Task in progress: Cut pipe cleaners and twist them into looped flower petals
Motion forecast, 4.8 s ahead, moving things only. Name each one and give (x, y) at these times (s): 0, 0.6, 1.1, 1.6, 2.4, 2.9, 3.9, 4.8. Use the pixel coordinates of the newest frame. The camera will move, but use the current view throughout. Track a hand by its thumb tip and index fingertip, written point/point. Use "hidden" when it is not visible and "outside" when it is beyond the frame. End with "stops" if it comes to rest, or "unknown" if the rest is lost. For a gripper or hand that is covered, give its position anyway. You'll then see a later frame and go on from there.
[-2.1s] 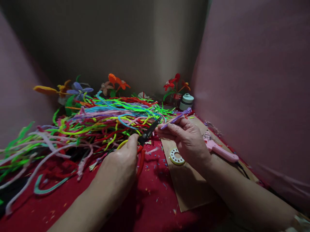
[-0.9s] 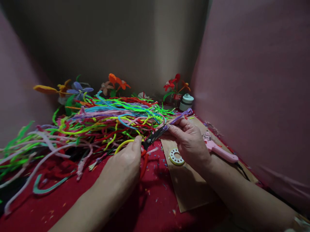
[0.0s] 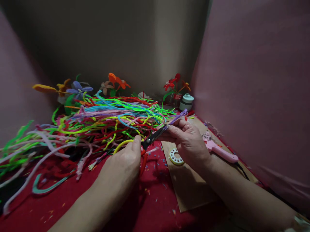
scissors with red and yellow handles: (145, 144) (134, 136) (143, 137) (146, 144) (147, 145) (139, 141) (125, 128) (142, 139)
purple pipe cleaner: (175, 120) (165, 130) (160, 140) (159, 141) (161, 141) (158, 137) (157, 135) (169, 127)
left hand: (129, 155)/(139, 138) (147, 144)/(141, 132) (152, 151)/(146, 132) (158, 161)/(157, 144) (155, 160)/(153, 142) (145, 155)/(145, 139) (127, 140)/(124, 123) (132, 147)/(136, 132)
right hand: (167, 126)/(168, 125) (163, 133)/(161, 134) (151, 150)/(151, 151) (155, 147)/(155, 145) (154, 147)/(159, 141) (166, 128)/(164, 133) (167, 127)/(167, 131) (172, 124)/(172, 128)

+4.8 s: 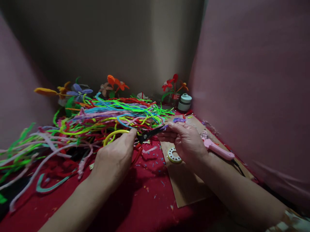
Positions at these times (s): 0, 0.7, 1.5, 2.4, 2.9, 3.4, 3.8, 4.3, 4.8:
scissors with red and yellow handles: (140, 139) (140, 139) (140, 139) (133, 156) (130, 166) stops
purple pipe cleaner: (166, 127) (166, 128) (165, 128) (174, 117) (146, 140) (129, 137) (132, 132) (128, 138) (124, 147)
right hand: (168, 123)/(168, 127) (169, 125)/(167, 130) (166, 126)/(163, 130) (173, 118)/(172, 120) (151, 138)/(150, 138) (147, 123)/(147, 125) (142, 136)/(141, 141) (132, 153)/(133, 154) (136, 145)/(128, 160)

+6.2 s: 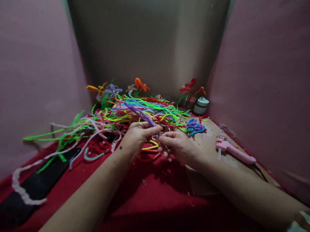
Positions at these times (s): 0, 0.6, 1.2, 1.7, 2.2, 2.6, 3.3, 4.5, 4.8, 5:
purple pipe cleaner: (149, 121) (149, 118) (153, 125) (154, 124) (158, 125) (160, 124) (161, 129) (160, 130) (156, 133) (158, 134)
left hand: (164, 129)/(162, 131) (163, 129)/(159, 132) (161, 128)/(160, 131) (164, 129)/(161, 135) (165, 132)/(163, 130) (165, 132)/(161, 132) (161, 132)/(159, 134) (159, 136)/(159, 139) (157, 135)/(157, 129) (163, 135)/(161, 138)
right hand: (159, 138)/(160, 144) (160, 139)/(158, 144) (161, 138)/(159, 141) (160, 139)/(161, 142) (164, 139)/(164, 142) (163, 138)/(164, 140) (165, 137)/(166, 139) (164, 139)/(162, 143) (165, 135)/(164, 140) (165, 139)/(165, 142)

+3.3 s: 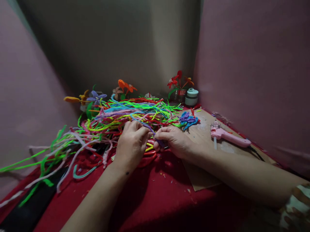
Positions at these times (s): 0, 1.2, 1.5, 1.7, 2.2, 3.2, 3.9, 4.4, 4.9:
purple pipe cleaner: (151, 130) (149, 132) (143, 137) (146, 137) (152, 135) (151, 133) (150, 139) (151, 139) (152, 142)
left hand: (151, 133)/(150, 136) (147, 140)/(148, 142) (144, 139)/(144, 132) (151, 138)/(150, 141) (156, 138)/(152, 144) (149, 135)/(147, 142) (147, 134)/(145, 141) (150, 134)/(149, 138) (150, 133)/(150, 137)
right hand: (156, 138)/(157, 140) (154, 141)/(154, 145) (154, 137)/(154, 142) (154, 141)/(155, 144) (155, 143)/(157, 150) (156, 133)/(152, 132) (152, 140)/(156, 148) (150, 144)/(153, 152) (150, 144)/(150, 149)

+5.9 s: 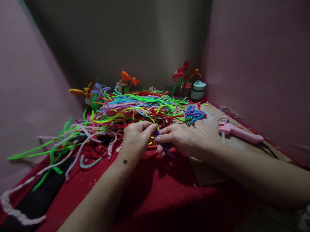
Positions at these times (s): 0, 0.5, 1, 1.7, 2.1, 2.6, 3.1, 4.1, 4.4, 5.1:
purple pipe cleaner: (158, 136) (154, 135) (156, 136) (162, 123) stops
left hand: (158, 126)/(158, 131) (152, 123)/(148, 132) (157, 126)/(153, 135) (162, 131)/(160, 136) (161, 131)/(157, 136) (162, 128)/(159, 135) (160, 130)/(158, 137) (158, 135)/(158, 137) (159, 131)/(157, 136) (162, 127)/(157, 134)
right hand: (155, 141)/(157, 146) (151, 146)/(155, 150) (153, 144)/(154, 146) (159, 125)/(159, 125) (160, 125)/(160, 126) (160, 125)/(161, 128) (160, 126)/(159, 129) (160, 128)/(160, 131) (160, 127)/(160, 129) (160, 125)/(161, 128)

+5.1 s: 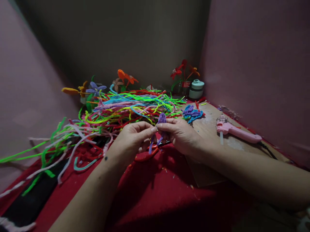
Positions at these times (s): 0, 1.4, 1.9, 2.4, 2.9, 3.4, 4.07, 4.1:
left hand: (159, 128)/(153, 135) (160, 132)/(164, 130) (156, 131)/(157, 133) (153, 136)/(154, 139) (155, 134)/(160, 134) (156, 126)/(148, 125) (162, 131)/(155, 133) (162, 132)/(155, 133)
right hand: (157, 126)/(158, 128) (164, 132)/(166, 131) (162, 134)/(161, 131) (160, 136)/(161, 136) (157, 132)/(161, 136) (157, 127)/(158, 131) stops

